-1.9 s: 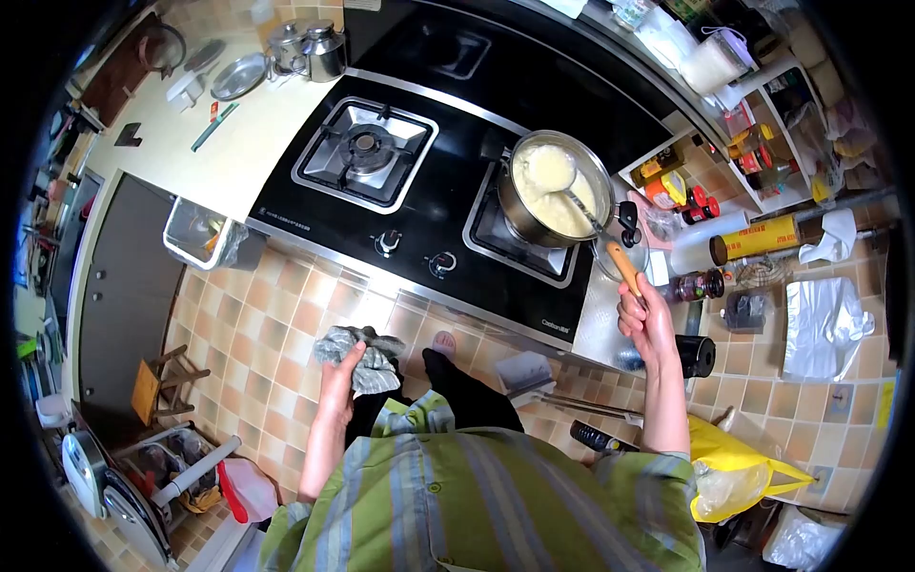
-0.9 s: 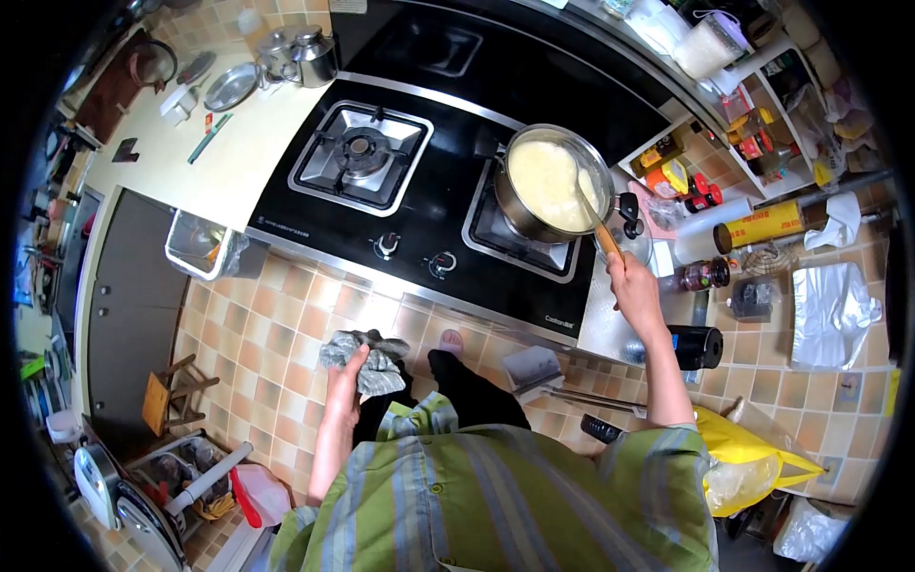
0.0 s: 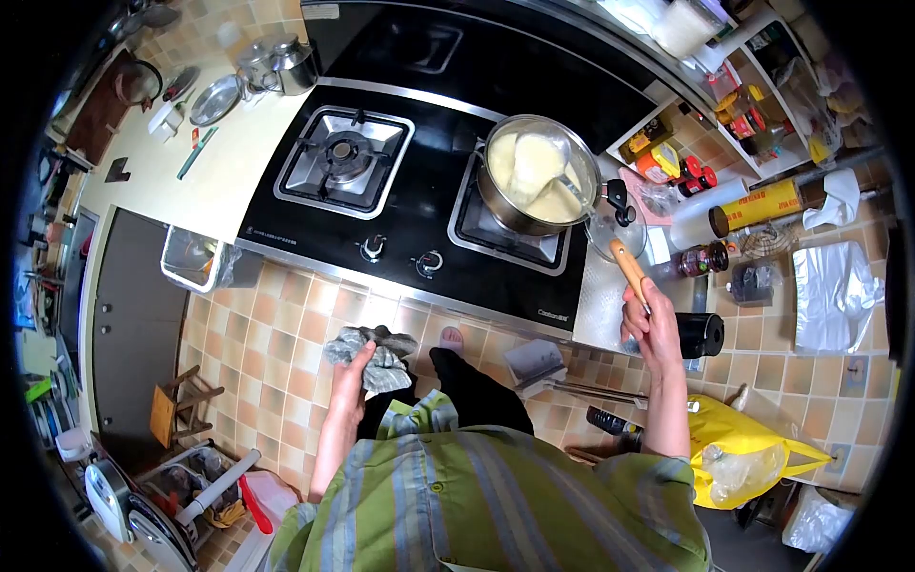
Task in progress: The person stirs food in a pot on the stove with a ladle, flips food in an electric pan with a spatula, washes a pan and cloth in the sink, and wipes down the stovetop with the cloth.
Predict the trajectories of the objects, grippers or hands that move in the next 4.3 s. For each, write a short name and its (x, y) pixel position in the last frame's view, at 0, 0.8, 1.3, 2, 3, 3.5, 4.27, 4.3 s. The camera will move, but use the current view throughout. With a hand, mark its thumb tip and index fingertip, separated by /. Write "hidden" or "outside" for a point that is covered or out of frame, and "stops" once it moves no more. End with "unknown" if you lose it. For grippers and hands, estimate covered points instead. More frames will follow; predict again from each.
metal ladle with wooden handle: (589, 212) (568, 214) (605, 193) (594, 218) (571, 191) (447, 377) hidden hidden
grey cloth: (372, 357) (377, 359) (394, 359) (415, 355) (386, 403) (292, 476) (198, 445) (193, 442)
left hand: (371, 344)/(370, 340) (376, 348)/(378, 343) (394, 344)/(396, 342) (411, 342)/(413, 339) (378, 393)/(387, 388) (292, 482)/(290, 470) (193, 464)/(193, 454) (187, 459)/(188, 450)
right hand: (649, 279)/(627, 297) (621, 257)/(637, 260) (640, 237)/(655, 238) (650, 224)/(646, 251) (656, 198)/(647, 176) (350, 385)/(335, 371) (199, 457)/(198, 445) (193, 454)/(192, 444)

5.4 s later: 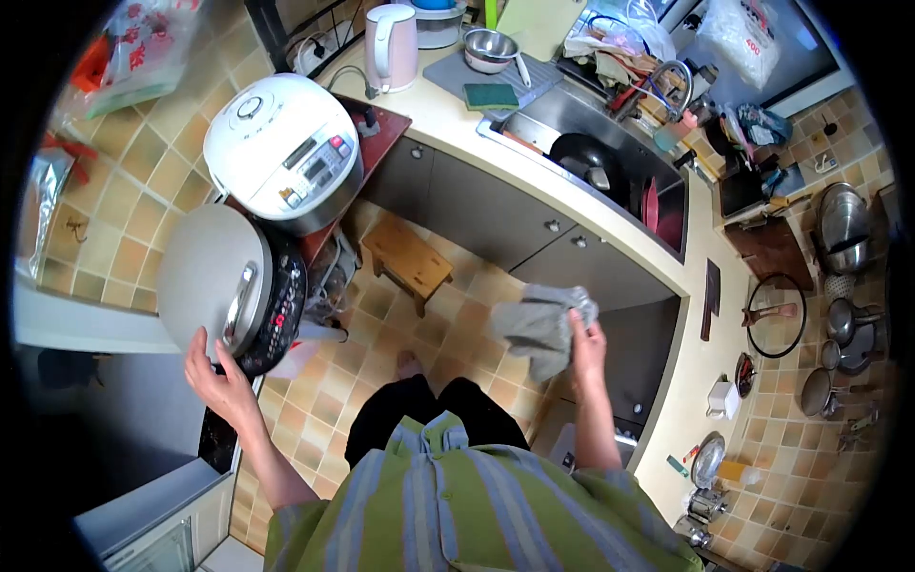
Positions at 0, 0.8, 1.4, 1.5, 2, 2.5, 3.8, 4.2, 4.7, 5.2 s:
grey cloth: (543, 326) (570, 193) (525, 160) (521, 155) (532, 171) stops
round grey electric pan lid: (212, 280) (212, 280) (206, 272) (195, 272) (155, 254) (158, 257) (147, 268) (144, 285) stops
left hand: (216, 343)/(201, 332) (238, 317)/(225, 307) (220, 311)/(207, 295) (189, 305)/(175, 289) (104, 250)/(96, 250) (102, 251)/(93, 246) (89, 253)/(85, 248) (87, 280)/(83, 277) (86, 274)/(83, 270) (92, 284)/(92, 283)
right hand: (573, 314)/(569, 310) (528, 180)/(535, 174) (521, 171)/(526, 156) (517, 167)/(526, 153) (359, 233)/(349, 224) (384, 201)/(381, 198) (488, 112)/(496, 105) (526, 79)/(533, 74) (527, 75)/(533, 76) (518, 76)/(527, 73)

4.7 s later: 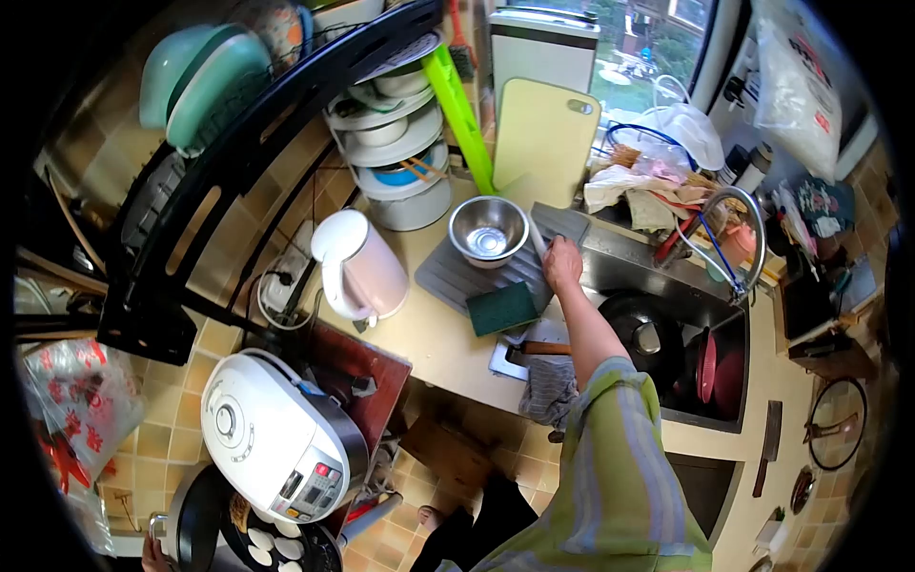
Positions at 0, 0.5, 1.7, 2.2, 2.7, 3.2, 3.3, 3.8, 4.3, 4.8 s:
round grey electric pan lid: (196, 518) (200, 523) (192, 537) stops
white plastic spatula: (536, 236) (532, 230) (393, 544) (265, 538) (267, 526) (257, 551) (260, 546) (255, 542) (258, 539) (253, 566)
white oval bun slice: (259, 555) (259, 555) (259, 555) (259, 555) (259, 555) (259, 555) (259, 555) (259, 555) (259, 555) outside
white oval bun slice: (262, 539) (262, 539) (262, 539) (262, 539) (259, 550) outside (250, 570) (237, 563) (239, 551) outside
left hand: (148, 535)/(144, 527) (158, 547)/(157, 543) (161, 551)/(153, 543) (157, 553)/(155, 551) (157, 553)/(157, 552) (159, 552)/(153, 547) stops
right hand: (543, 249)/(552, 248) (533, 254)/(543, 246) outside outside (279, 557)/(289, 551) outside outside outside/(281, 571) (277, 570)/(282, 562) outside

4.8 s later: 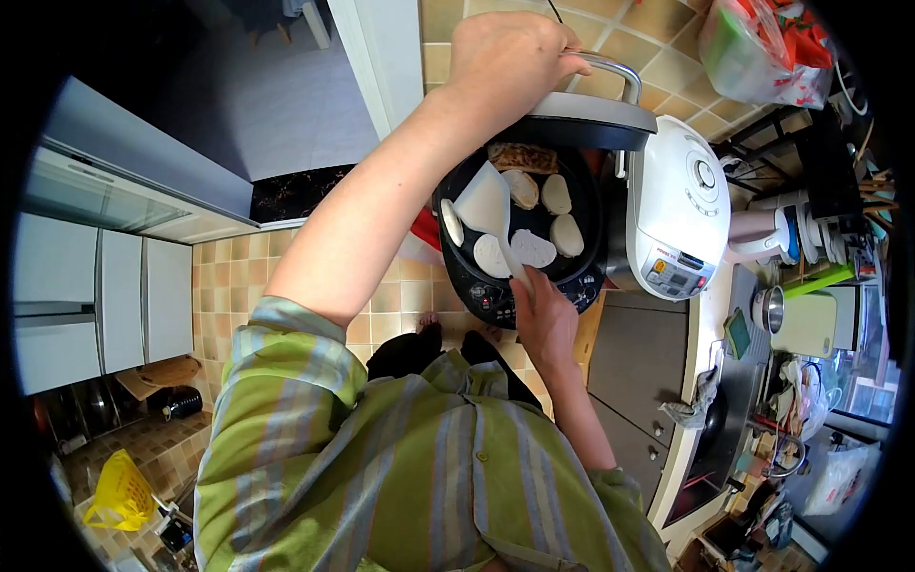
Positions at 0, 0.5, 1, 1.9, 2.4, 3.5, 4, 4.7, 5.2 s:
white plastic spatula: (488, 210) (485, 225) (542, 245) (521, 239) (493, 230) (579, 230) (551, 245) (524, 243) (516, 238)
white oval bun slice: (452, 222) (453, 223) (498, 198) stops
white oval bun slice: (492, 256) (492, 256) (492, 256) (469, 239) (463, 228) (480, 215) stops
white oval bun slice: (533, 249) (533, 249) (533, 249) (533, 249) (533, 249) (533, 249) (500, 257) (480, 256) (488, 250)
right hand: (518, 284)/(528, 270) (516, 303)/(524, 287) (566, 319)/(576, 307) (555, 295)/(553, 290) (534, 292)/(539, 277) (600, 296)/(608, 283) (585, 305)/(590, 295) (568, 303)/(574, 288) (557, 314)/(564, 294)

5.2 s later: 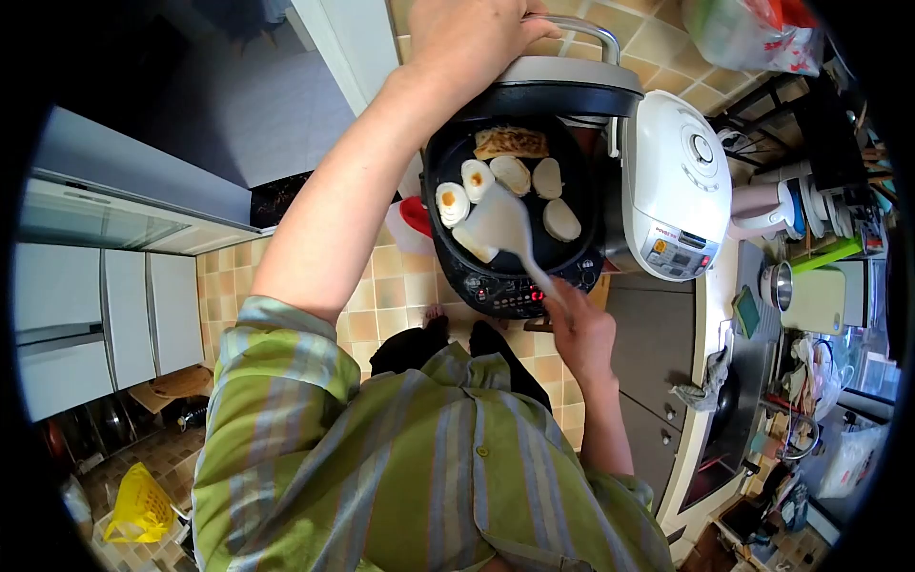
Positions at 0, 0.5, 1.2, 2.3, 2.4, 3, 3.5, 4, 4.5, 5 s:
white plastic spatula: (505, 226) (515, 222) (577, 222) (482, 234) (519, 213) (538, 220) (589, 200) (566, 182) (586, 204) (563, 196)
white oval bun slice: (548, 177) (548, 177) (548, 177) (548, 177) (548, 177) (548, 177) (548, 177) (532, 190) (537, 196) (524, 204)
white oval bun slice: (562, 220) (562, 220) (510, 229) (475, 227) (491, 212) (521, 243) stops
right hand: (553, 302)/(559, 281) (553, 292)/(560, 272) (600, 290)/(610, 277) (530, 307)/(537, 285) (554, 296)/(562, 276) (570, 294)/(578, 273) (598, 278)/(609, 263) (586, 259)/(595, 250) (591, 263)/(602, 256) (580, 266)/(586, 258)

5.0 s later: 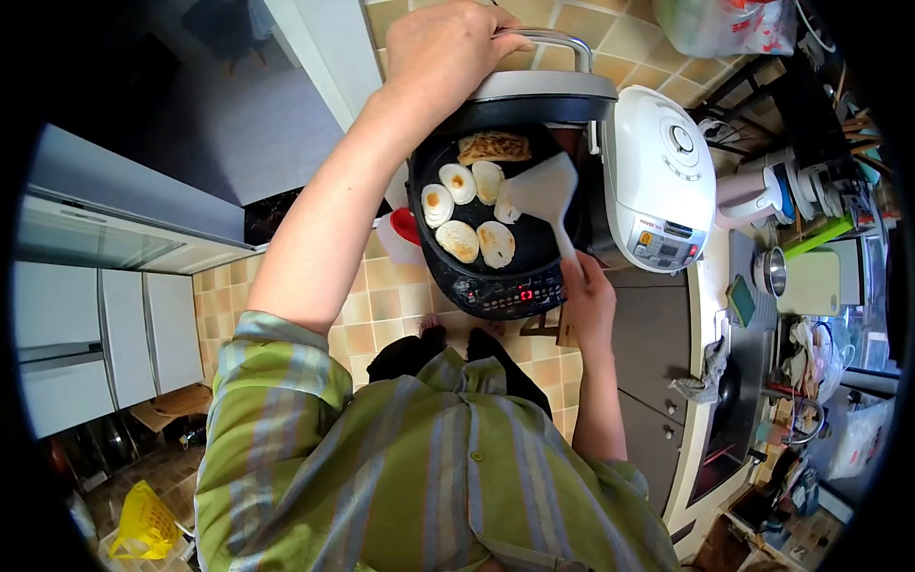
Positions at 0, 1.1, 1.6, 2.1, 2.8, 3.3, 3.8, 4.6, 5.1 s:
round grey electric pan lid: (520, 97) (518, 98) (518, 85) (520, 85) (517, 93) (523, 112) (505, 181) (508, 192) (508, 192)
white plastic spatula: (545, 194) (510, 216) (501, 175) (515, 169) (489, 180) (494, 205) (628, 287) (542, 170) (557, 174)
browned rectangular pastry: (493, 147) (493, 147) (489, 145) (511, 143) (448, 172) (477, 172) hidden hidden hidden
white oval bun slice: (508, 206) (556, 206) (556, 206) (556, 206) (556, 206) (556, 206) hidden hidden hidden
white oval bun slice: (436, 204) (451, 225) (456, 224) (456, 224) (456, 224) (456, 224) hidden hidden hidden
left hand: (527, 42)/(505, 28) (521, 45)/(501, 35) (520, 30)/(501, 20) (521, 31)/(502, 16) (527, 41)/(505, 29) (537, 70)/(519, 46) (526, 268)/(530, 251) (432, 325)/(440, 314) (451, 327)/(457, 322)
right hand: (566, 262)/(572, 254) (546, 257)/(540, 253) (515, 213)/(511, 215) (524, 216)/(518, 214) (508, 240)/(506, 237) (527, 264)/(520, 259) (608, 368)/(617, 353) (527, 239)/(546, 228) (488, 265)/(508, 232)

